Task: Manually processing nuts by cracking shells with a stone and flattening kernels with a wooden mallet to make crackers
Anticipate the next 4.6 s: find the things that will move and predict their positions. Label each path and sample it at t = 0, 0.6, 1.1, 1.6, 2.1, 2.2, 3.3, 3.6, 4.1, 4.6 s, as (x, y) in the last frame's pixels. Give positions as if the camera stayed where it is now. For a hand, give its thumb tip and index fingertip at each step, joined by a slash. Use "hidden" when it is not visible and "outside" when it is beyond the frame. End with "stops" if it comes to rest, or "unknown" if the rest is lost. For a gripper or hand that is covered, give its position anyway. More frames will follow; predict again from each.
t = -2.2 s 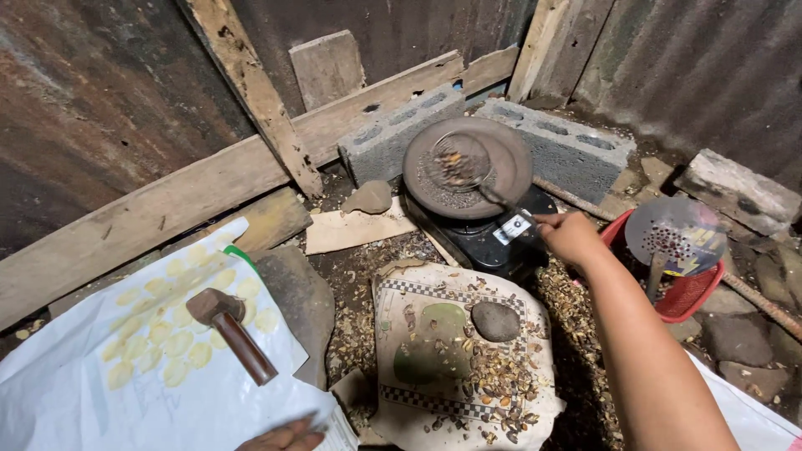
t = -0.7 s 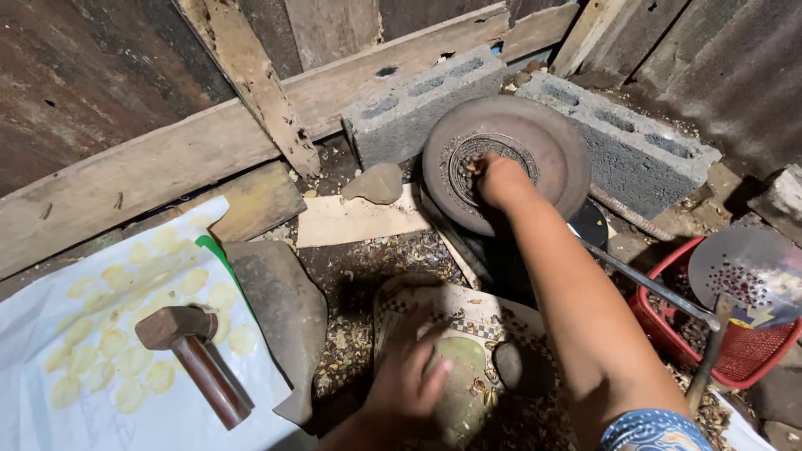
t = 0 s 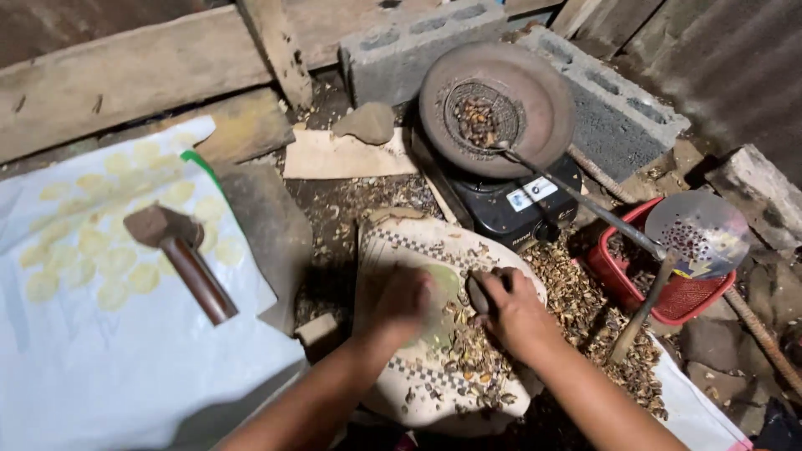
round dark grey stone: (482, 291) (484, 296) (465, 297) (456, 293) (453, 286) (453, 292) (436, 288) (438, 280) (422, 281) (428, 279)
handful of roasted nuts with pale kernels: (475, 197) (442, 302) (439, 310) (436, 318) stops
left hand: (427, 284)/(431, 290) (444, 310)/(439, 302) (417, 304)/(418, 296) (433, 306)/(430, 292) (415, 293)/(414, 288) (420, 295)/(417, 290) (414, 294)/(410, 279) (403, 291)/(405, 286) (405, 293)/(397, 276) (406, 289)/(398, 280)
right hand: (480, 317)/(479, 275) (477, 317)/(489, 282) (459, 308)/(471, 282) (453, 306)/(458, 271) (447, 302)/(460, 277) (448, 307)/(459, 280) (432, 300)/(440, 267) (430, 296)/(444, 270) (419, 297)/(427, 269) (426, 296)/(435, 269)

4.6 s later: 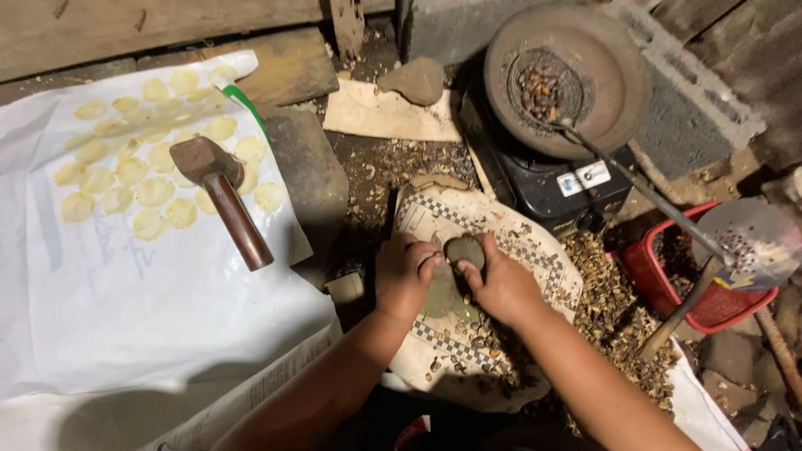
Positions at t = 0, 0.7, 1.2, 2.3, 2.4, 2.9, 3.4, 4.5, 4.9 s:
round dark grey stone: (465, 253) (457, 241) (472, 255) (515, 272) (515, 273) (516, 274) (516, 268) (525, 272) (525, 272)
left hand: (442, 260)/(436, 249) (432, 260)/(418, 227) (436, 264)/(424, 240) (454, 143)/(457, 150) (429, 141)/(434, 146) (422, 146)/(419, 150) (418, 145)/(421, 148) (440, 256)/(447, 242) (428, 276)/(426, 269)
right hand: (464, 269)/(476, 244) (458, 258)/(467, 232) (476, 274)/(479, 243) (508, 288)/(520, 263) (506, 288)/(520, 262) (507, 290)/(524, 263) (510, 286)/(522, 254) (483, 300)/(489, 288) (461, 276)/(463, 269)

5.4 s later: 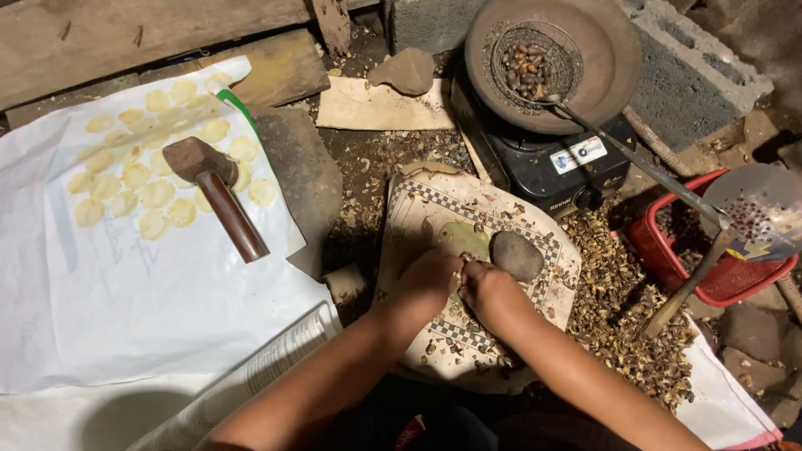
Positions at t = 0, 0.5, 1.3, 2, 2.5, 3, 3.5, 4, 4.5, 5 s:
brown mallet with thick handle: (214, 190) (214, 190) (214, 190) (203, 160) (15, 194) (64, 221) outside (41, 217) (66, 234) (14, 230)
handful of roasted nuts with pale kernels: (461, 266) (451, 265) (278, 216) (115, 237) hidden hidden hidden hidden (41, 275) hidden
left hand: (460, 272)/(464, 272) (431, 248)/(443, 255) (297, 225)/(310, 222) (119, 241)/(116, 229) (117, 241)/(103, 231) (75, 262)/(65, 259) (96, 243)/(97, 240) (57, 270)/(43, 267) (49, 276)/(38, 275) (64, 272)/(41, 260)
right hand: (466, 294)/(465, 281) (457, 286)/(457, 279) (483, 224)/(477, 201) (204, 175)/(236, 166) (38, 206)/(63, 208) (66, 234)/(112, 222) outside/(30, 222) (41, 230)/(93, 218) (69, 249)/(109, 234) (23, 246)/(64, 235)

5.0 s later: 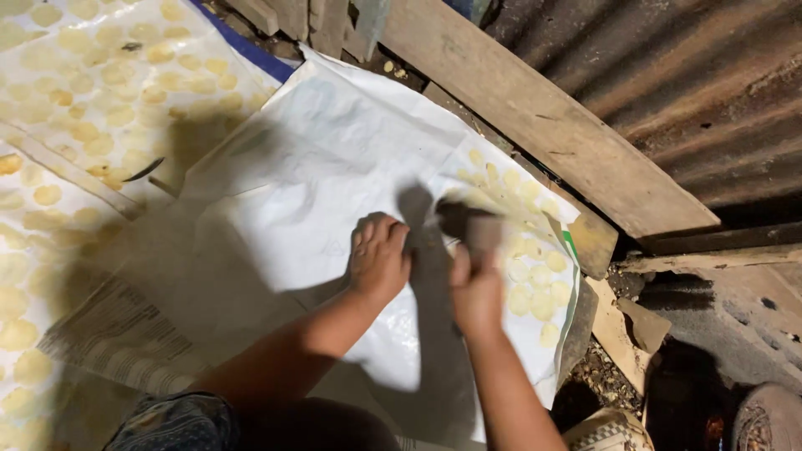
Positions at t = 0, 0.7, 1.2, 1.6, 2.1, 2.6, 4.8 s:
long-handled wire strainer ladle: (756, 435) (756, 435) (756, 435) (756, 435) (756, 435) (756, 435) outside
brown mallet with thick handle: (474, 246) (509, 243) (469, 235) (486, 225) (438, 224) (432, 255) (383, 240)
left hand: (407, 253)/(406, 231) (417, 248)/(418, 221) (382, 275)/(386, 270) (400, 223)/(405, 202) (381, 236)/(392, 208) (376, 240)/(387, 215) (433, 386)/(452, 373)
right hand: (458, 252)/(469, 261) (493, 250)/(481, 266) (450, 239)/(471, 250) (477, 223)/(483, 245) (429, 225)/(447, 234) (424, 263)/(442, 274) outside

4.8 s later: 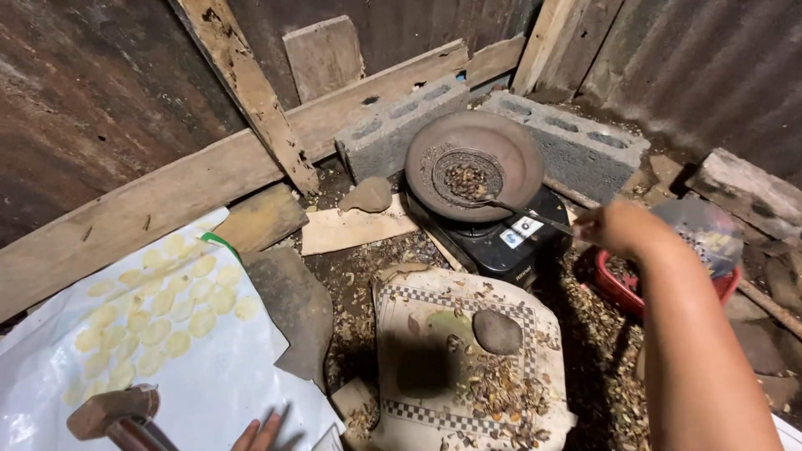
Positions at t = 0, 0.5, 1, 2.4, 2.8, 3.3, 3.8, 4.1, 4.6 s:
round dark grey stone: (497, 331) (497, 331) (497, 331) (476, 331) (475, 332) (449, 337) (462, 320) (462, 320) (480, 330)
handful of roasted nuts with pale kernels: (465, 179) (462, 174) (460, 170) (439, 356) (427, 366) stops
right hand: (573, 230)/(574, 226) (448, 168)/(471, 161) (469, 178)/(471, 173) (471, 349)/(476, 322) (470, 344)/(477, 321) (449, 353)/(450, 325) (461, 336)/(466, 314) (463, 338)/(471, 318) (477, 346)/(480, 318)

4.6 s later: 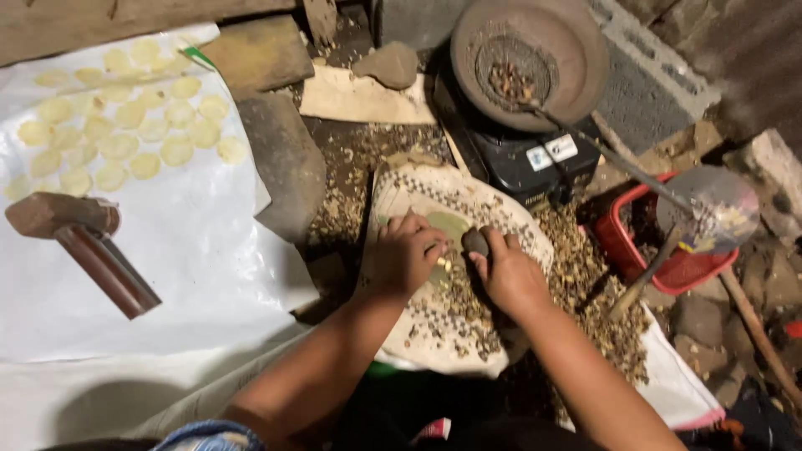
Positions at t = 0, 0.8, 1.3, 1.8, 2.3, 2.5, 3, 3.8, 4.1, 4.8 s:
round dark grey stone: (476, 243) (460, 255) (460, 228) (458, 235) (443, 225) (439, 235) (441, 226) (438, 223) (442, 222) (465, 232)
left hand: (438, 248)/(438, 239) (436, 247)/(434, 238) (427, 243)/(428, 230) (435, 247)/(431, 235) (414, 247)/(420, 232) (421, 247)/(419, 238) (410, 251)/(407, 236) (415, 246)/(411, 232) (401, 250)/(407, 239) (416, 239)/(415, 213)
right hand: (473, 257)/(484, 231) (458, 266)/(463, 237) (454, 238)/(462, 214) (456, 253)/(465, 227) (442, 237)/(448, 216) (440, 257)/(441, 229) (433, 245)/(440, 218) (435, 244)/(444, 217) (430, 238)/(446, 217) (459, 243)/(474, 224)

